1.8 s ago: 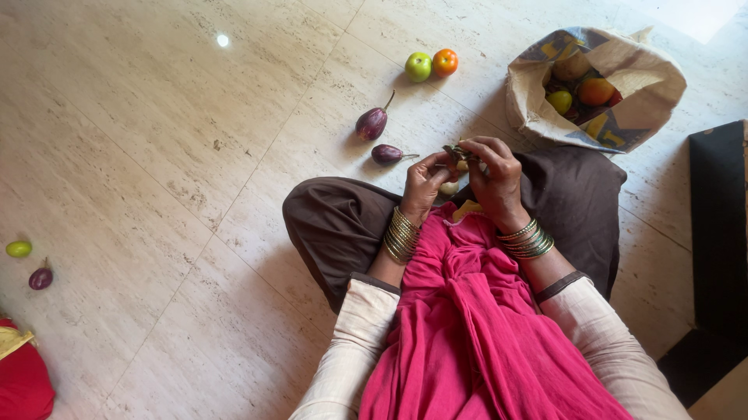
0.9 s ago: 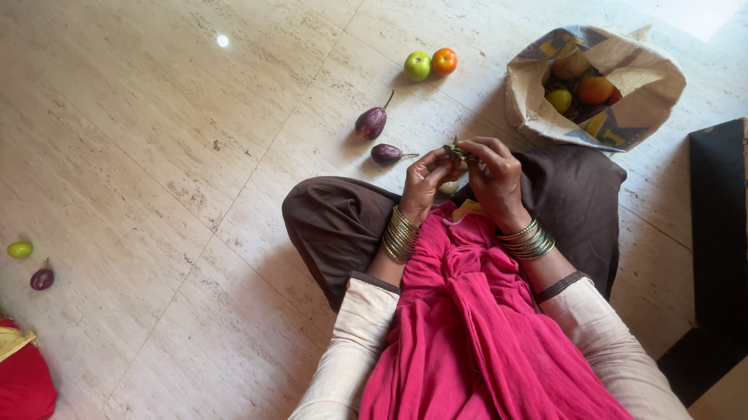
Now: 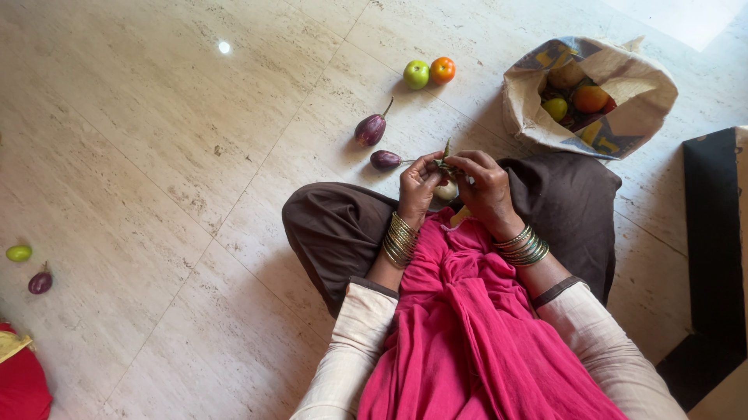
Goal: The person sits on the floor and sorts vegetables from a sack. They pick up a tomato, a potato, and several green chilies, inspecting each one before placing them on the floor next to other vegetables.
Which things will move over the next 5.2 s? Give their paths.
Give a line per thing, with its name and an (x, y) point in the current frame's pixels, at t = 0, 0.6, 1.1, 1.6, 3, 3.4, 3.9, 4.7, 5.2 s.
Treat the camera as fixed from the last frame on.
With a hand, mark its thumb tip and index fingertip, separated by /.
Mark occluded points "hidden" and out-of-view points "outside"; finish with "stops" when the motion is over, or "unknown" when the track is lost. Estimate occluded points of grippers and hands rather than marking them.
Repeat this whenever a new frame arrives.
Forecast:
small dark patterned cloth: (446, 168) (459, 157) (449, 166) (453, 164) (605, 84) (615, 82) (621, 85) (617, 80) (599, 89)
green chili: (445, 153) (446, 152) (447, 150) (450, 154) (431, 131) stops
left hand: (442, 171)/(444, 152) (448, 174)/(452, 156) (443, 168)/(445, 151) (446, 171)/(450, 158) (560, 98)/(568, 86) (576, 108)/(568, 111) (557, 117)/(557, 111) (547, 93)/(551, 94) (542, 97)/(541, 85)
right hand: (459, 170)/(450, 156) (467, 162)/(459, 147) (460, 169)/(452, 153) (465, 163)/(457, 149) (603, 90)/(609, 81) (610, 85)/(616, 75) (616, 92)/(620, 86) (612, 84)/(621, 74) (595, 99)/(607, 88)

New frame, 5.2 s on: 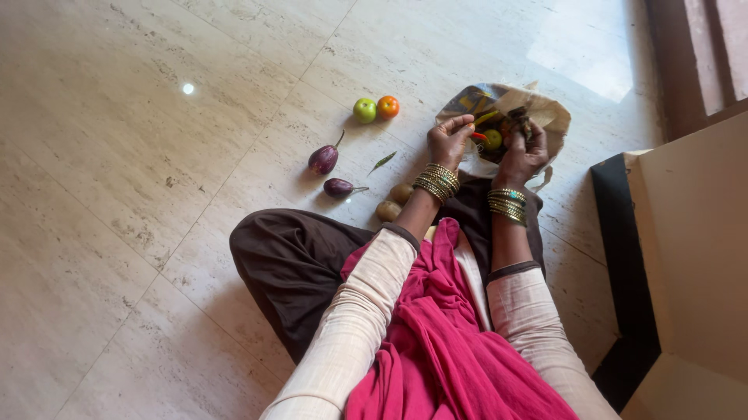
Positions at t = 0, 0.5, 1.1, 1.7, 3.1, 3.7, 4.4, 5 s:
small dark patterned cloth: (519, 120) (517, 136) (388, 198) (382, 199) (384, 198) (394, 191) stops
yellow-green chili: (484, 118) (470, 117) (387, 187) (392, 185) (390, 186) (394, 183) hidden hidden
left hand: (473, 126)/(472, 116) (469, 130)/(464, 125) (386, 200)/(388, 190) (387, 201)/(390, 185) (386, 201)/(388, 184) (393, 205)/(395, 188) (390, 203)/(392, 187) (388, 199)/(391, 186)
right hand: (517, 128)/(525, 119) (515, 143)/(521, 134) (394, 197)/(387, 186) (393, 203)/(385, 193) (394, 202)/(386, 192) (399, 196)/(394, 185) stops

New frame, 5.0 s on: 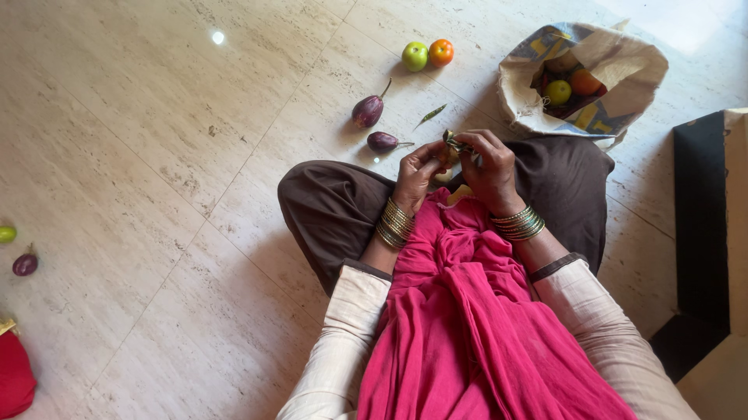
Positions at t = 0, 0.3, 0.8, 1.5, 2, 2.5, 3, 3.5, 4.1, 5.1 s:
small dark patterned cloth: (455, 142) (459, 140) (449, 152) (455, 145) (452, 149) (451, 154) (450, 154) (452, 146) (454, 145) (489, 107)
left hand: (441, 156)/(446, 141) (444, 159)/(447, 143) (440, 157)/(442, 137) (442, 162)/(446, 145) (442, 160)/(444, 145) (439, 159)/(441, 140) (440, 160)/(443, 143) (444, 158)/(448, 143) (441, 152)/(447, 146) (443, 118)/(449, 116)
right hand: (461, 151)/(456, 138) (463, 148)/(458, 135) (459, 155)/(452, 141) (461, 151)/(456, 138) (458, 154)/(452, 140) (457, 158)/(451, 144) (456, 159)/(449, 145) (459, 153)/(455, 138) (459, 150)/(457, 137) (489, 114)/(490, 103)

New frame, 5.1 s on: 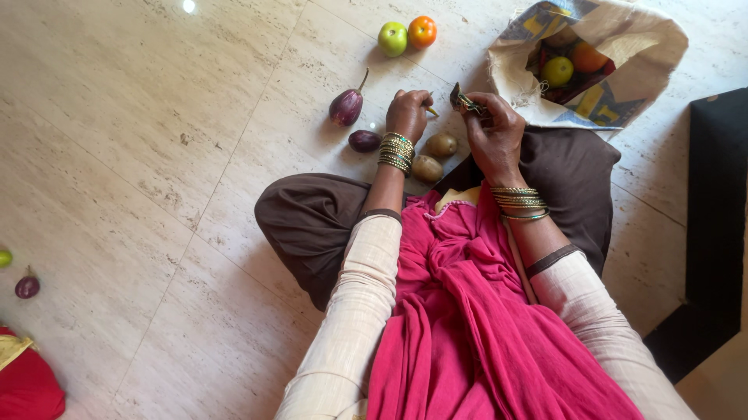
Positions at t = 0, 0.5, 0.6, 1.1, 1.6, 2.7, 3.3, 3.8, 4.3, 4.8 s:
small dark patterned cloth: (466, 103) (575, 57) (621, 50) (605, 53) (600, 52) (509, 102) (443, 131) (434, 132) (431, 143) (432, 141)
dark red-orange chili: hidden hidden hidden hidden hidden (434, 116) (435, 139) (422, 136) (428, 129) (436, 120)
left hand: (424, 105)/(430, 102) (410, 102)/(393, 81) (411, 106)/(398, 86) (545, 74)/(556, 58) (555, 74)/(553, 58) (436, 135)/(438, 136) (444, 159)/(443, 160) (429, 141)/(428, 128) (423, 137)/(426, 122) (428, 141)/(430, 125)
right hand: (466, 109)/(466, 98) (569, 66)/(578, 53) (609, 58)/(618, 50) (597, 54)/(596, 45) (592, 55)/(595, 43) (508, 113)/(507, 97) (442, 141)/(436, 132) stops

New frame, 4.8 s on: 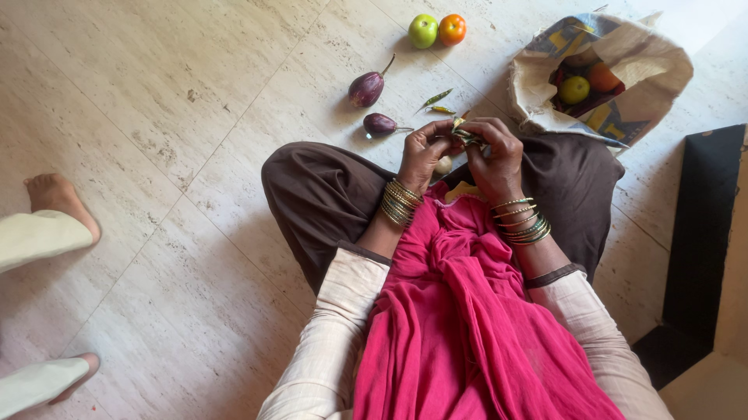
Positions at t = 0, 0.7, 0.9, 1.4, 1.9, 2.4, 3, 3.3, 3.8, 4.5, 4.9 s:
right hand: (471, 139)/(466, 124) (475, 140)/(461, 122) (476, 135)/(466, 117) (480, 135)/(471, 117) (475, 139)/(466, 124) (474, 144)/(462, 128) (484, 138)/(473, 120) (484, 137)/(473, 120) (481, 141)/(470, 123) (486, 138)/(475, 120) (479, 144)/(468, 124)

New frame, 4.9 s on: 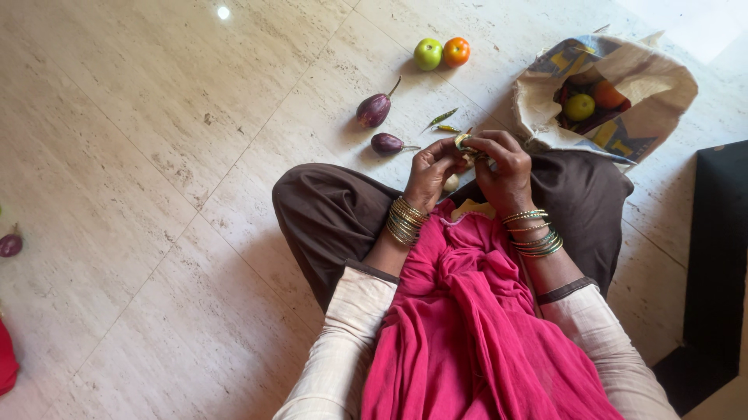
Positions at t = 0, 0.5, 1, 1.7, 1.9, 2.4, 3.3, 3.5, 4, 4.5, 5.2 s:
small dark patterned cloth: (466, 146) (474, 141) (471, 142) (477, 132) (502, 124) (503, 120) (609, 92) (602, 87) (620, 84) (543, 131) (449, 153)
dark red-orange chili: (467, 133) (467, 142) (464, 140) (456, 139) (435, 110) (462, 120) stops
bright red chili: hidden hidden hidden hidden hidden hidden hidden hidden hidden (493, 129) (454, 136)
left hand: (458, 154)/(463, 140) (463, 155)/(468, 142) (459, 156)/(461, 139) (454, 151)/(455, 134) (434, 118)/(434, 110) (455, 116)/(461, 115) (575, 103)/(582, 96) (575, 105)/(574, 96) (566, 96)/(573, 93) (478, 138)/(482, 127) (445, 152)/(449, 141)
right hand: (480, 157)/(469, 139) (485, 153)/(473, 134) (481, 152)/(472, 136) (489, 145)/(479, 127) (502, 132)/(501, 117) (504, 129)/(504, 112) (611, 102)/(618, 84) (606, 98)/(613, 80) (616, 94)/(624, 77) (536, 137)/(546, 119) (462, 160)/(452, 146)

